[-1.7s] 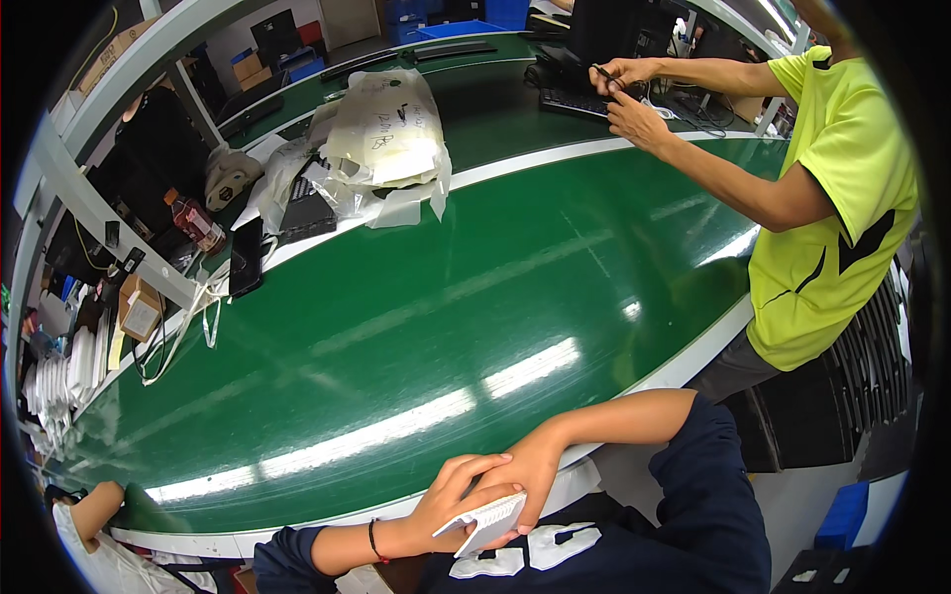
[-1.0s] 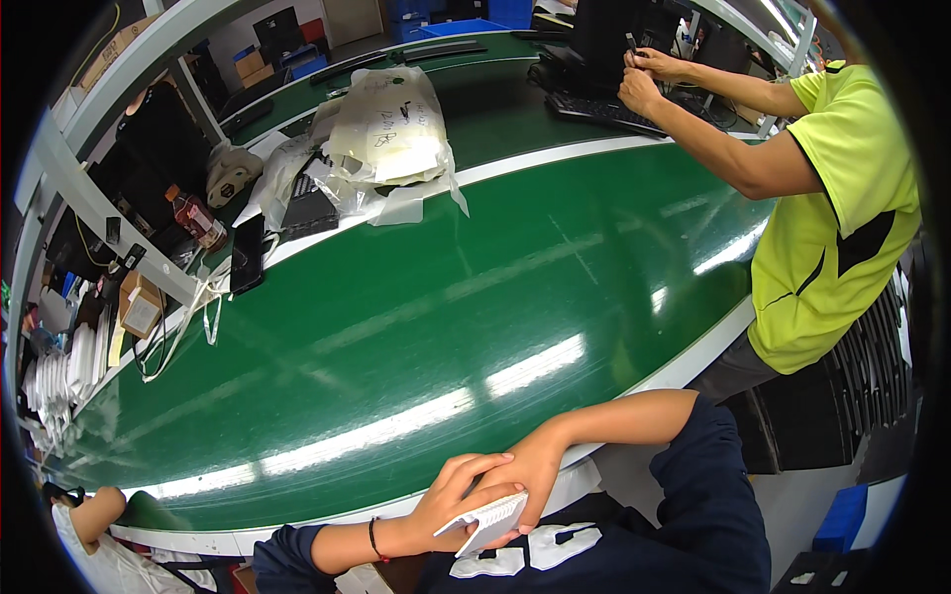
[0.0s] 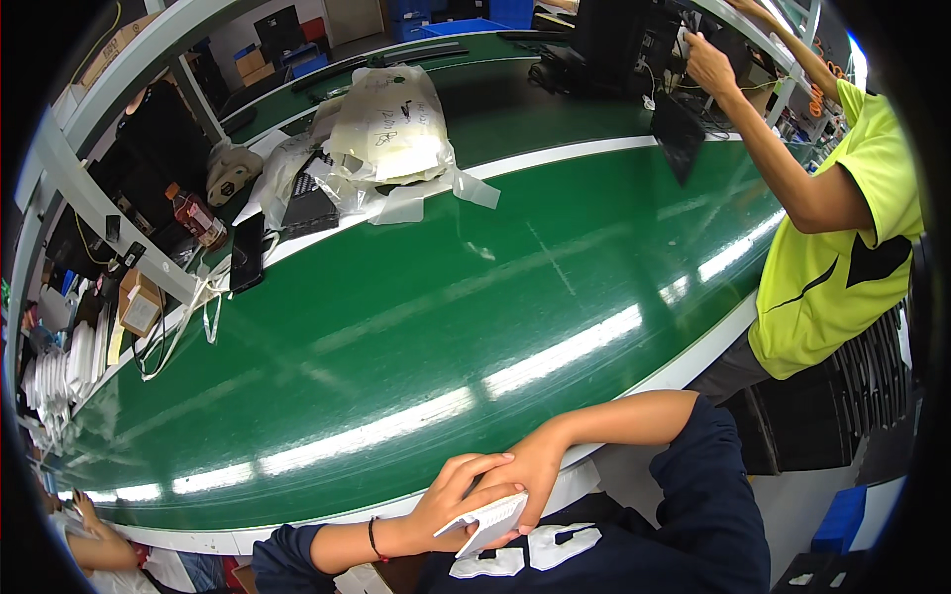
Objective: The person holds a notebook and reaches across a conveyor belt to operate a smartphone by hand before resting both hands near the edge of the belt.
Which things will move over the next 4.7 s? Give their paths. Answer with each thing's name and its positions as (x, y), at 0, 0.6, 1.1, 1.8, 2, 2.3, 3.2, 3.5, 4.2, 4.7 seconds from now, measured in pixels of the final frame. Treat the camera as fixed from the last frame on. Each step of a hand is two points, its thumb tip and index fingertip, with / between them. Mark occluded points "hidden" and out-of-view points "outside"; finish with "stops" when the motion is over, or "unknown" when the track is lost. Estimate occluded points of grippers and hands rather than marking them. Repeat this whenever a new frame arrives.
left hand: (509, 525)/(523, 487) (498, 516)/(521, 485) (504, 520)/(523, 486) (499, 517)/(522, 487) (500, 517)/(523, 487) (487, 514)/(520, 487) (478, 514)/(520, 485) (490, 515)/(523, 485) stops

